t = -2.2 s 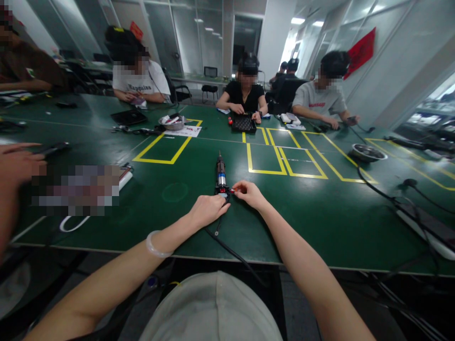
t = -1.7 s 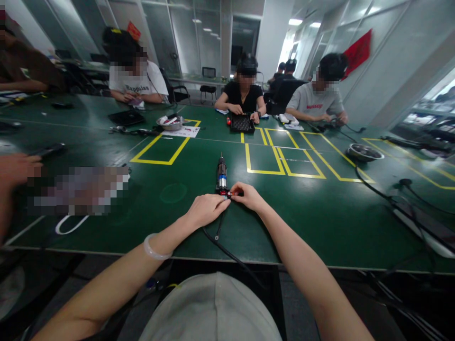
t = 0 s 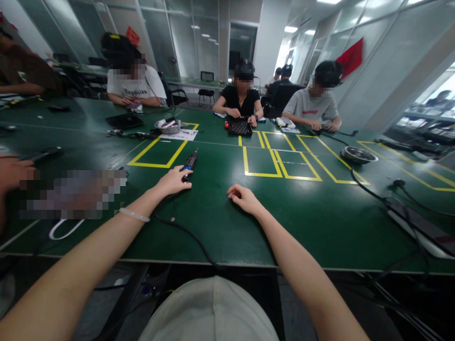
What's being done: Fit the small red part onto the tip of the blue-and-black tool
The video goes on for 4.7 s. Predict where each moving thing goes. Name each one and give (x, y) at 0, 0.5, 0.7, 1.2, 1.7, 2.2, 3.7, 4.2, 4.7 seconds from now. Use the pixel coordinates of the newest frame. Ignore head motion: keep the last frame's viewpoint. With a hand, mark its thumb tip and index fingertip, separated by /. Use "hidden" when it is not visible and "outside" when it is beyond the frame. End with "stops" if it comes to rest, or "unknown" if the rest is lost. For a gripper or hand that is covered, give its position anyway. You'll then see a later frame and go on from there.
blue-and-black corded electric screwdriver: (188, 168) (172, 163) (172, 162) (173, 161) (168, 167) (168, 167) (190, 172) (224, 182) (226, 183)
left hand: (191, 185)/(192, 172) (175, 177)/(173, 166) (176, 177)/(170, 172) (181, 170)/(176, 169) (230, 194)/(229, 194) (229, 193)/(234, 189) (202, 190)/(194, 194) (231, 207)/(223, 210) (231, 208)/(223, 211)
right hand: (233, 198)/(228, 194) (232, 198)/(228, 195) (231, 197)/(228, 195) (230, 197)/(228, 196) (231, 188)/(231, 193) (230, 193)/(233, 191) (230, 196)/(232, 192) stops

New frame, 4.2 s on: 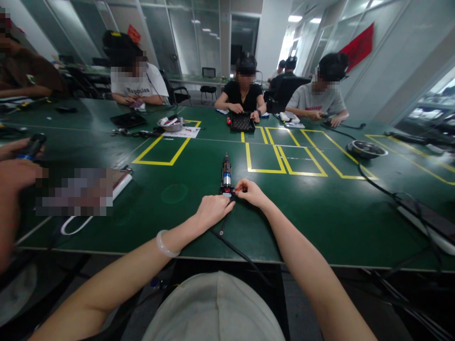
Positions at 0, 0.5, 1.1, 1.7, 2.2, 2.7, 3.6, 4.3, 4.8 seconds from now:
blue-and-black corded electric screwdriver: (227, 178) (228, 179) (228, 179) (228, 179) (228, 177) (226, 174) hidden (164, 162) (164, 162)
small red part: (237, 190) (233, 192) (234, 192) (233, 193) (232, 192) hidden hidden (221, 178) (233, 189)
left hand: (234, 203)/(226, 207) (234, 204)/(226, 207) (234, 204)/(225, 208) (234, 203)/(225, 208) (234, 199)/(231, 180) (230, 195)/(230, 186) unknown

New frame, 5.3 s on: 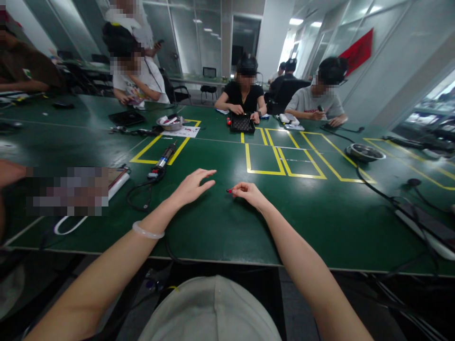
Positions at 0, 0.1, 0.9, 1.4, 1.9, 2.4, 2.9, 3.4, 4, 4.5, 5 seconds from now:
blue-and-black corded electric screwdriver: (162, 162) (162, 162) (173, 165) (216, 175) (223, 179) (224, 177) (224, 174) (211, 172) (168, 159) stops
small red part: (230, 191) (230, 192) (230, 190) (232, 190) (229, 193) (229, 193) (228, 192) hidden hidden hidden (221, 185)
left hand: (213, 182)/(216, 172) (195, 177)/(194, 166) (186, 182)/(179, 186) (224, 200)/(218, 202) (229, 204)/(222, 206) (226, 193)/(223, 189) (234, 197)/(230, 179) (215, 191)/(215, 178) (171, 174)/(171, 164) (168, 172)/(163, 167) (221, 188)/(223, 184)

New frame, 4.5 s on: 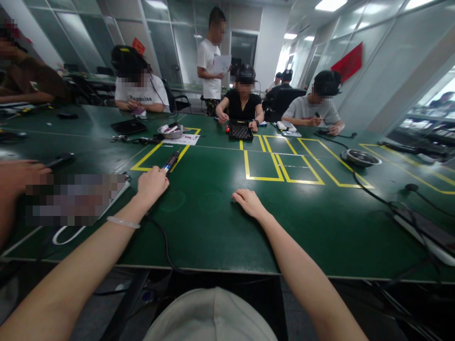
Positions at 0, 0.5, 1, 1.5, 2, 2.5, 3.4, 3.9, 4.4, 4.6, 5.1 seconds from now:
blue-and-black corded electric screwdriver: (168, 167) (167, 169) (167, 169) (167, 169) (166, 170) (190, 176) (223, 186) (223, 186) (223, 182) (223, 184) (217, 182)
small red part: hidden (221, 192) (227, 201) (229, 201) (229, 200) (231, 199) (230, 201) (229, 201) (229, 201) hidden hidden
left hand: (168, 180)/(163, 175) (221, 195)/(222, 191) (229, 205)/(226, 204) (210, 195)/(207, 186) (163, 187)/(152, 195) (205, 193)/(196, 197) (230, 215)/(222, 216) (229, 210)/(223, 216) (233, 203)/(229, 188) (234, 205)/(230, 190) (221, 204)/(222, 190)
right hand: (233, 194)/(235, 201) (233, 194)/(232, 198) (228, 204)/(231, 202) (229, 204)/(232, 201) (229, 202)/(232, 200) (232, 200)/(235, 198) (231, 204)/(233, 200) (231, 201)/(233, 200) stops

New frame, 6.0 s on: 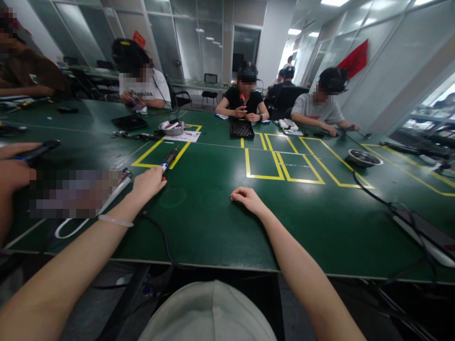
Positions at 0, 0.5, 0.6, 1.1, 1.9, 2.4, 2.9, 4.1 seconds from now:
blue-and-black corded electric screwdriver: (166, 165) (165, 167) (165, 167) (165, 167) (165, 167) (165, 168) (182, 172) (226, 186)
small red part: hidden hidden (201, 180) (230, 200) (229, 201) (229, 200) stops
left hand: (167, 181)/(163, 174) (184, 176)/(181, 176) (202, 184)/(201, 184) (231, 206)/(228, 204) (215, 196)/(213, 188) (162, 185)/(149, 191) (198, 186)/(189, 189) (233, 211)/(224, 214)

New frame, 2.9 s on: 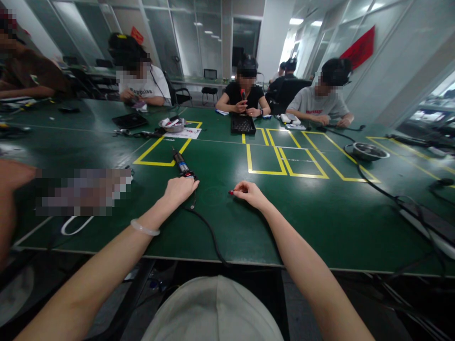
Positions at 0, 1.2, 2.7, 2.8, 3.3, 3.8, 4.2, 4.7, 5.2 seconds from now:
blue-and-black corded electric screwdriver: (183, 168) (227, 181) (225, 178) (223, 177) (188, 168) (168, 160) (166, 162) (168, 161) (188, 167)
small red part: (232, 192) (234, 195) (230, 193) (225, 192) (203, 185) (182, 180) (166, 175) (167, 173) (185, 176)
left hand: (199, 183)/(190, 186) (235, 207)/(226, 209) (230, 198)/(231, 183) (226, 198)/(229, 183) (192, 185)/(193, 172) (172, 176)/(167, 165) (169, 176)/(162, 171) (170, 173)/(164, 171) (189, 179)/(184, 177)

